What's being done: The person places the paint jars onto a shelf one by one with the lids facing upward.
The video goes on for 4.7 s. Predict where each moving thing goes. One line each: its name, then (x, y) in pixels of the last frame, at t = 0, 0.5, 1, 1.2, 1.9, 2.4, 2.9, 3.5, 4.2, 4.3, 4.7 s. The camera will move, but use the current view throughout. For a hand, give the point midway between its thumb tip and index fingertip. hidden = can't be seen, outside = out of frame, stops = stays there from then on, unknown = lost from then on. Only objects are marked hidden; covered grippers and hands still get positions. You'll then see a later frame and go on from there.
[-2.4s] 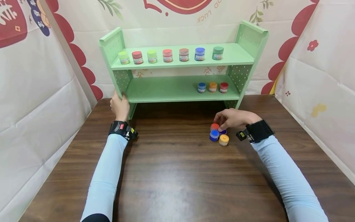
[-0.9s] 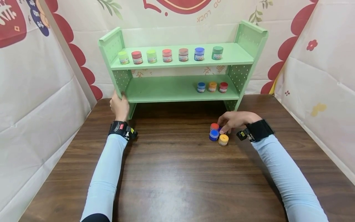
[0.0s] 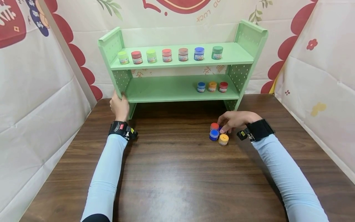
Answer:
dark purple paint jar: (222, 131) (223, 130) (223, 126) (223, 126) (223, 123) (223, 123) (223, 123) stops
right hand: (224, 130) (225, 128) (227, 124) (227, 123) (227, 121) (226, 122) (226, 122) (227, 120) stops

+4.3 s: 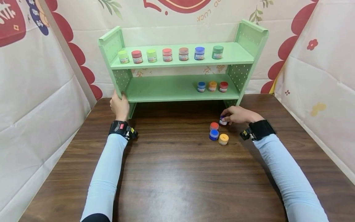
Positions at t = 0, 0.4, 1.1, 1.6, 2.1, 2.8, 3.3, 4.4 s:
dark purple paint jar: (224, 120) (224, 120) (221, 117) (215, 114) (206, 105) (190, 91) (188, 91) (188, 87)
right hand: (228, 118) (228, 118) (225, 115) (220, 112) (211, 103) (194, 90) (193, 89) (193, 84)

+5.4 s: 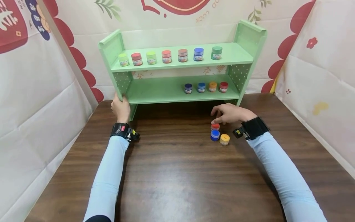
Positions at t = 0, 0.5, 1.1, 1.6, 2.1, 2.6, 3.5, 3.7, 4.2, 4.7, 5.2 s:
red paint jar: (215, 128) (215, 127) (215, 125) (216, 123) (217, 122) (217, 122) (210, 119) (209, 118) (203, 108) (183, 94) (178, 93)
right hand: (217, 119) (219, 125) (219, 125) (220, 121) (221, 122) (222, 122) (215, 117) (214, 116) (208, 107) (188, 93) (183, 92)

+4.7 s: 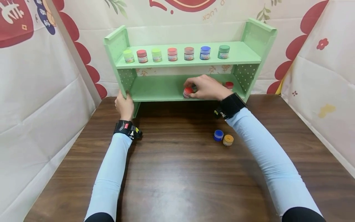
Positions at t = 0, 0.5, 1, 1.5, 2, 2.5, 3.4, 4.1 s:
red paint jar: (188, 93) (183, 92) (181, 88) stops
right hand: (193, 92) (188, 91) (186, 87) (184, 85) (189, 97) (212, 118) (218, 130) (219, 131)

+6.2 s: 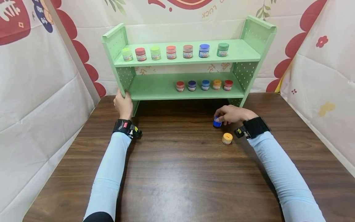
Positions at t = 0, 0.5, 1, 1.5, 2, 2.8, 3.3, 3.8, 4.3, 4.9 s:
blue paint jar: (217, 123) (217, 123) (216, 123) (217, 122) (216, 122) (207, 118) (190, 100) (171, 87) (170, 88) (167, 87)
right hand: (221, 119) (220, 121) (221, 122) (222, 122) (223, 120) (214, 116) (196, 99) (176, 85) (178, 88) (174, 86)

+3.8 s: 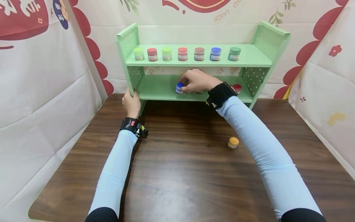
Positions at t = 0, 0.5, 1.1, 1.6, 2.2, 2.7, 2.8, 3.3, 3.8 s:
right hand: (185, 86) (187, 89) (182, 87) (181, 85) (207, 97) (227, 114) (228, 119) (234, 130) (236, 132)

